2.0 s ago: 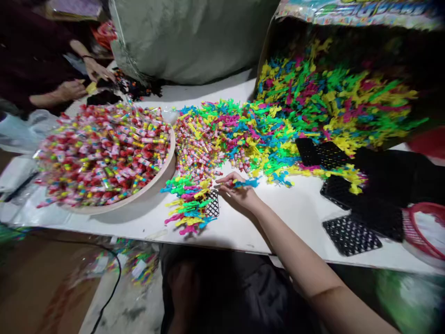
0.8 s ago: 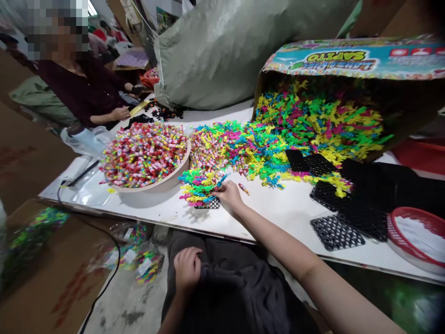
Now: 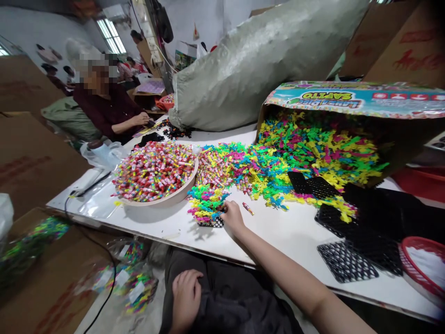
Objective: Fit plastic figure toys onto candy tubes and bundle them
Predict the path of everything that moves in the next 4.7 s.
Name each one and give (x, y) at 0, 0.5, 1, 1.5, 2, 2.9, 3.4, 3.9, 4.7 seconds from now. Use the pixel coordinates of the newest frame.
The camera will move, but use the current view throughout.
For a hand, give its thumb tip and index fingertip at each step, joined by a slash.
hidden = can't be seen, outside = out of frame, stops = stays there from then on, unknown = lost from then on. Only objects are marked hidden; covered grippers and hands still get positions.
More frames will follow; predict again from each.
blue figure toy on a candy tube: (221, 203) (217, 216) (218, 215) (216, 215) (216, 215) hidden hidden hidden hidden
blue plastic figure toy: hidden hidden hidden hidden hidden (277, 205) (241, 240) (192, 275) (180, 306)
red-capped candy tube: (248, 208) (248, 208) (248, 208) (248, 208) (248, 208) (282, 210) (259, 241) (228, 262) (221, 295)
left hand: (195, 283)/(203, 277) (195, 282)/(203, 277) (195, 281)/(202, 276) (195, 282)/(202, 277) (196, 280)/(202, 275) (195, 285)/(200, 280) (203, 280)/(210, 272) (198, 281)/(199, 273) (188, 304)/(183, 303)
right hand: (222, 212)/(220, 210) (221, 212)/(219, 211) (222, 214)/(219, 212) (219, 204)/(215, 205) (216, 206)/(214, 209) (277, 212)/(281, 204) (243, 243)/(244, 243) (218, 274)/(221, 269) (210, 307)/(207, 297)

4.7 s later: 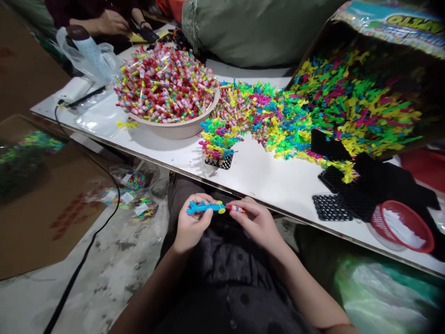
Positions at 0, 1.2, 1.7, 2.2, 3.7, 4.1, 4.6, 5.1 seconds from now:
blue plastic figure toy: (204, 208) (203, 231) (197, 221) (253, 154) (255, 148) (245, 147) (232, 155) (235, 153)
red-capped candy tube: (235, 209) (237, 228) (230, 224) (248, 171) (244, 152) (235, 154) (234, 159) hidden
left hand: (212, 207)/(206, 207) (212, 233)/(210, 231) (205, 222)/(202, 222) (194, 207)/(193, 197) (191, 206)/(196, 201) stops
right hand: (231, 212)/(225, 207) (234, 234)/(227, 230) (228, 230)/(225, 224) (243, 175)/(248, 174) (246, 150)/(250, 150) (235, 156)/(232, 156) (234, 157)/(229, 157) (233, 159)/(229, 160)

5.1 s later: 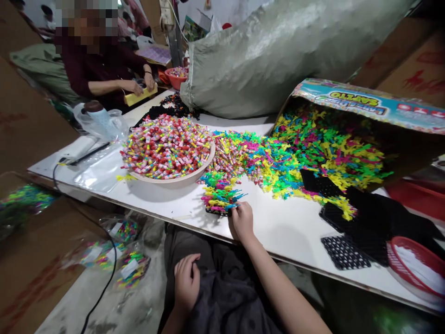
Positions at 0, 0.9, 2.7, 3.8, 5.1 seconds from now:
blue plastic figure toy: (235, 200) (234, 203) (225, 200) hidden hidden
yellow plastic figure toy: hidden hidden hidden (283, 197) (245, 242)
right hand: (234, 207)/(230, 207) (230, 208)/(230, 208) (235, 203)/(232, 200) (288, 197)/(290, 199) (250, 232)/(254, 236)

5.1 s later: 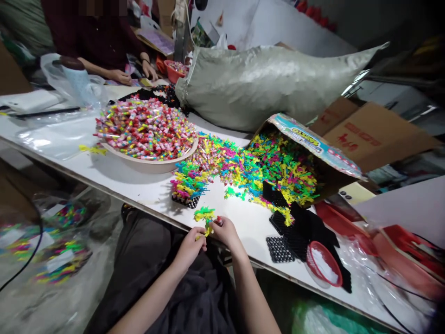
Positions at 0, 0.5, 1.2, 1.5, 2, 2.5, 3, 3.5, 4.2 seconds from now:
yellow plastic figure toy: (206, 231) (196, 245) (166, 251) (173, 253) (158, 241) (163, 255) stops
red-capped candy tube: (219, 222) (214, 217) (207, 230) (206, 241) (198, 249) (199, 246) (202, 240) (202, 239) (199, 243)
left hand: (205, 238)/(205, 233) (200, 252)/(198, 244) (175, 253)/(175, 243) (177, 255)/(172, 248) (158, 241)/(157, 237) (171, 254)/(160, 253) (181, 252)/(167, 254) (177, 250)/(168, 252) (176, 253)/(165, 257)
right hand: (212, 223)/(214, 227) (210, 219)/(209, 209) (205, 238)/(203, 225) (198, 248)/(199, 239) (194, 253)/(194, 244) (198, 248)/(197, 242) (203, 240)/(199, 237) (197, 240)/(197, 236) (194, 245)/(195, 240)

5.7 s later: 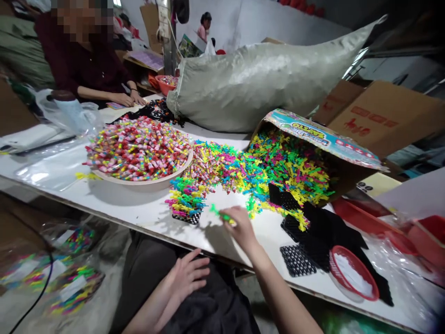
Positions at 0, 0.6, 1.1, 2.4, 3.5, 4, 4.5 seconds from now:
green plastic figure toy: (222, 216) (198, 250) (219, 236) (192, 272) (188, 281) (182, 286) (226, 223)
red-capped candy tube: hidden hidden hidden (231, 264) (227, 264) (218, 275) (230, 249)
green plastic figure toy tangled with a blue piece: hidden (186, 237) (221, 240) (220, 250) stops
left hand: (183, 257)/(200, 255) (202, 236)/(207, 242) (212, 240)/(223, 228) (196, 273)/(189, 272) (193, 281)/(192, 283) (174, 297)/(174, 264) (140, 297)/(146, 279)
right hand: (224, 221)/(219, 216) (219, 215)/(214, 207) (209, 186)/(210, 187) (230, 265)/(228, 259) (220, 268)/(221, 261) (210, 284)/(212, 273) (234, 246)/(228, 251)

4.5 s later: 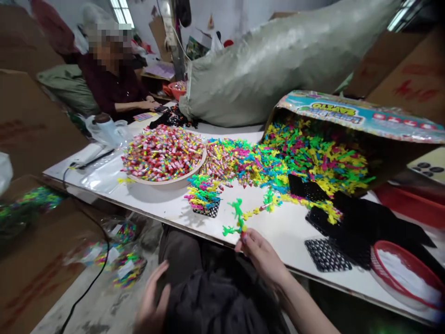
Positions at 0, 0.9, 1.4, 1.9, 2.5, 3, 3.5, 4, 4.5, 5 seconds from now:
green plastic figure toy: (238, 214) (248, 204) (219, 207) (218, 205) (218, 200) hidden hidden hidden hidden hidden
red-capped candy tube: (243, 238) (232, 210) (226, 210) (224, 210) hidden hidden hidden hidden hidden hidden
left hand: (171, 275)/(175, 262) (192, 224)/(196, 215) (193, 223)/(197, 217) (193, 223)/(197, 217) (214, 218)/(216, 208) (216, 208)/(217, 202) (223, 206)/(219, 205) (225, 203)/(222, 202) (218, 204)/(215, 202) (195, 220)/(190, 211)
right hand: (246, 235)/(242, 240) (229, 212)/(234, 209) (221, 208)/(220, 206) (220, 208)/(220, 208) (219, 209)/(218, 209) (218, 209)/(218, 209) (219, 211)/(218, 209) (218, 211)/(218, 207) (212, 211)/(213, 209) (212, 212)/(211, 211)

